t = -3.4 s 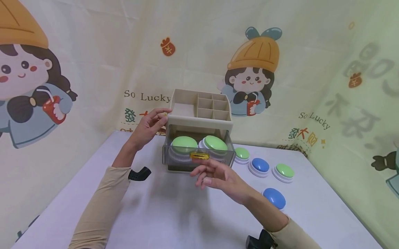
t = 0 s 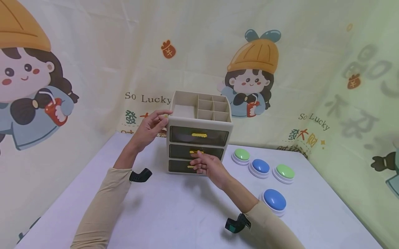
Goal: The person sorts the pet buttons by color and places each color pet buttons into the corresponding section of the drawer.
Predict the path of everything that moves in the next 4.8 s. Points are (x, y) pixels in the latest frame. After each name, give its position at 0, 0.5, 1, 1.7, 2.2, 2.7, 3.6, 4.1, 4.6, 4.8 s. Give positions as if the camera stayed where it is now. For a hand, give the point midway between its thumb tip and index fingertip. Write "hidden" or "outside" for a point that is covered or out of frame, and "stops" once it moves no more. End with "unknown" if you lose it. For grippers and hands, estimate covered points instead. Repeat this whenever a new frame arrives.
translucent drawer with gold handle: (196, 153) (196, 153) (195, 156) (194, 163) (195, 169) (195, 173) stops
right hand: (193, 156) (194, 154) (194, 159) (192, 168) (192, 177) (192, 184) (190, 213) (202, 216) (217, 213) (221, 207)

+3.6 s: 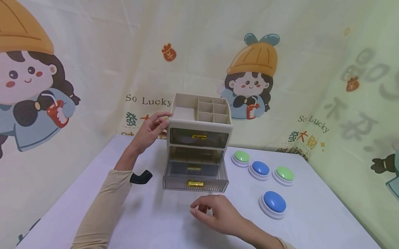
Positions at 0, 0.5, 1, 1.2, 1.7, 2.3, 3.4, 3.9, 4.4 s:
right hand: (190, 214) (202, 218) (217, 214) (221, 209) (231, 189) (233, 171) (240, 151) (242, 153) (240, 156)

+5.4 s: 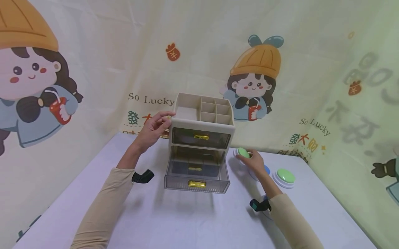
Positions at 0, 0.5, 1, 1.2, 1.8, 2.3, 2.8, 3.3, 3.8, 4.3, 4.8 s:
green pet button: (242, 154) (241, 154) (246, 154) (247, 154) (248, 151) (240, 151) (225, 153) (211, 155) (198, 157) (190, 160) (185, 164)
right hand: (243, 154) (243, 154) (247, 153) (247, 153) (248, 152) (241, 152) (227, 153) (211, 154) (197, 157) (187, 160) (181, 164)

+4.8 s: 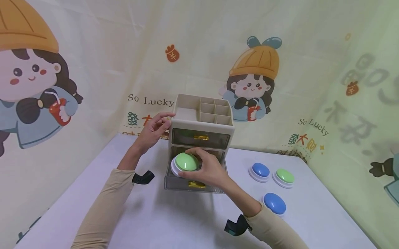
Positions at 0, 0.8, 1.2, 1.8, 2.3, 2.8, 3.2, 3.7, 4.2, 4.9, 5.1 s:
right hand: (181, 165) (184, 164) (192, 164) (211, 161) (231, 155) (244, 154) (254, 154) (267, 156) (278, 157) (286, 164) (287, 166)

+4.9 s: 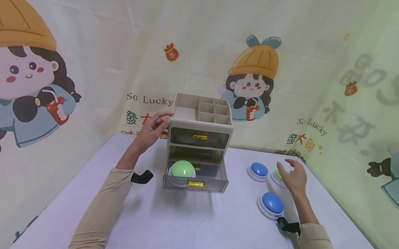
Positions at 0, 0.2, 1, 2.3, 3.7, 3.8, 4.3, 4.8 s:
green pet button: (279, 176) (279, 176) (284, 177) (288, 171) (264, 153) (262, 153) (252, 157) (239, 159)
right hand: (285, 164) (285, 165) (285, 175) (288, 170) (265, 157) (262, 158) (251, 163) (240, 165)

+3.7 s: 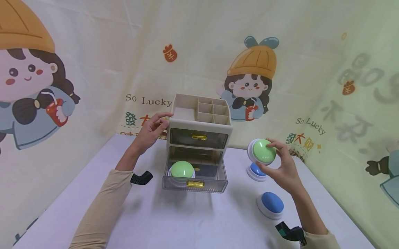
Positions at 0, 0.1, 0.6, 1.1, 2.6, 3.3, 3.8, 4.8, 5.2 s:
green pet button: (262, 152) (260, 152) (249, 156) (237, 158) (212, 161) (209, 166) (208, 172) stops
right hand: (264, 156) (261, 157) (250, 163) (239, 165) (212, 164) (211, 167) (218, 158) (214, 178) (204, 202)

